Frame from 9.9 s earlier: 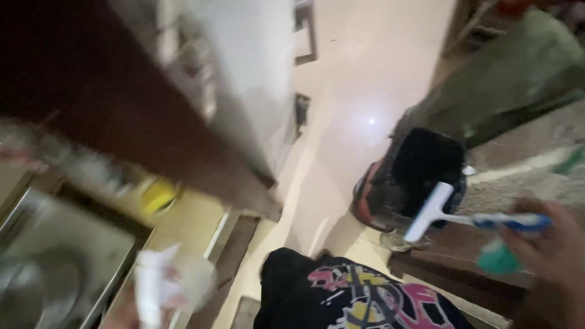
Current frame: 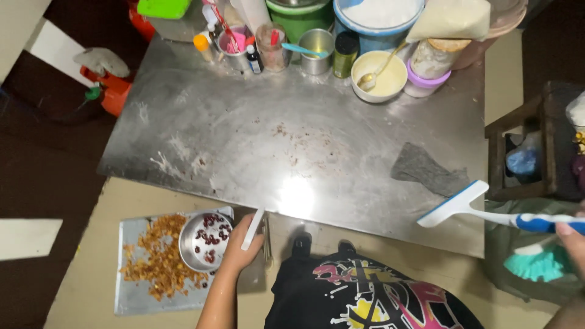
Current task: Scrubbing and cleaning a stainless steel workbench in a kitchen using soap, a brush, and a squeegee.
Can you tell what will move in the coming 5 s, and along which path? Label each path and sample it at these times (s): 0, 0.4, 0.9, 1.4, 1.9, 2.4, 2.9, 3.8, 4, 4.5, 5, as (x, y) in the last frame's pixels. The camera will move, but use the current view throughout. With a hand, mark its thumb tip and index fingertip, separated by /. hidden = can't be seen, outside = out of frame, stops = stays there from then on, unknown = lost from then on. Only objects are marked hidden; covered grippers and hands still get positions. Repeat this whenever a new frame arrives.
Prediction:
clear spray bottle with white trigger: (253, 233) (269, 212) (401, 161) (466, 97) (467, 107) stops
blue and white squeegee: (498, 216) (492, 235) outside outside (525, 238) (421, 213) (367, 223) (407, 168) (409, 161) (343, 166) (225, 216)
white scrub brush with teal bristles: (541, 260) (513, 283) outside outside (584, 251) (437, 204) (483, 187) (571, 287) (525, 290) (467, 236) (398, 187)
gray cloth: (426, 171) (426, 171) (426, 171) (426, 171) (426, 171) (426, 171) (426, 171) (444, 179) (452, 168) (453, 162) (453, 162)
left hand: (260, 235)/(258, 218) (272, 213)/(280, 187) (418, 149)/(431, 130) (486, 84)/(475, 60) (458, 143)/(454, 130) (435, 236)/(422, 207) (379, 211)/(371, 198) (453, 168)/(458, 166) (456, 155)/(466, 146) (376, 160)/(374, 142) (241, 209)/(233, 197)
right hand: (559, 224)/(566, 234) (562, 250)/(565, 257) outside outside (566, 253)/outside (437, 220)/(424, 199) (461, 197)/(481, 181) outside (555, 321)/(538, 297) (481, 277)/(480, 272) (404, 230)/(404, 212)

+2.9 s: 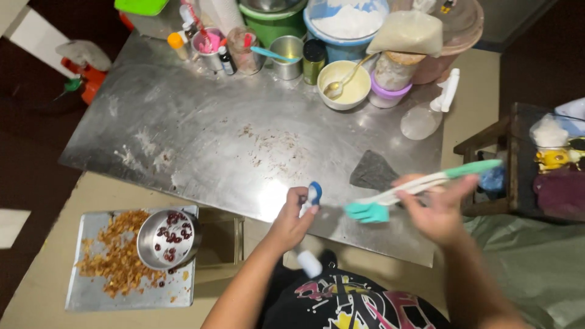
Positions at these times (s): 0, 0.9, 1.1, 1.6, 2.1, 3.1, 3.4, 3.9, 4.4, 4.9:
blue and white squeegee: (309, 219) (367, 173) (367, 164) (292, 163) (169, 204) (50, 252) (41, 259) (40, 265) (64, 250) (101, 228)
white scrub brush with teal bristles: (416, 187) (511, 296) (471, 298) (422, 243) (359, 191) (303, 168) (289, 160) (255, 176) (263, 151) (282, 165)
gray cloth: (375, 172) (402, 185) (408, 175) (410, 169) stops
left hand: (321, 208)/(316, 195) (410, 175)/(415, 172) (412, 162)/(421, 153) (326, 159)/(325, 141) (187, 199)/(179, 186) (71, 242)/(61, 237) (62, 248)/(52, 242) (60, 253)/(51, 247) (83, 238)/(79, 236) (118, 218)/(114, 217)
right hand: (397, 197)/(412, 181) outside/(527, 318) outside/(483, 306) (431, 284)/(431, 279) (361, 234)/(363, 216) (303, 197)/(308, 184) (291, 187)/(295, 176) (276, 190)/(279, 179) (278, 178)/(280, 167) (292, 185)/(295, 169)

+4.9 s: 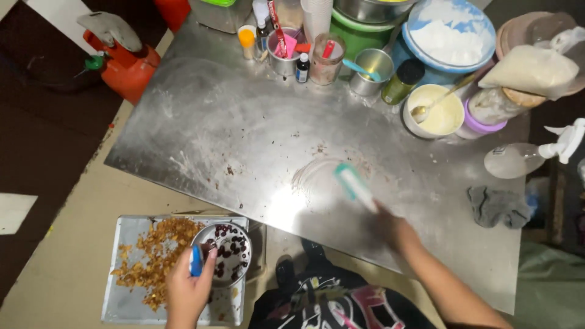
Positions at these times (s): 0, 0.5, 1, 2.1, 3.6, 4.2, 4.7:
blue and white squeegee: (197, 262) (196, 267) (180, 284) (210, 256) (206, 269) (225, 254) (344, 227)
white scrub brush with teal bristles: (357, 188) (319, 161) (322, 169) (385, 175) (365, 174) (365, 181) (318, 193)
left hand: (214, 251)/(207, 248) (211, 258)/(207, 260) (196, 272)/(191, 269) (225, 248)/(220, 248) (222, 258)/(215, 258) (240, 246)/(236, 247) (350, 237)/(354, 212)
right hand: (371, 213)/(371, 194) (346, 192)/(342, 182) (352, 190)/(345, 178) (396, 207)/(395, 191) (385, 196)/(378, 178) (375, 216)/(367, 198) (349, 231)/(340, 213)

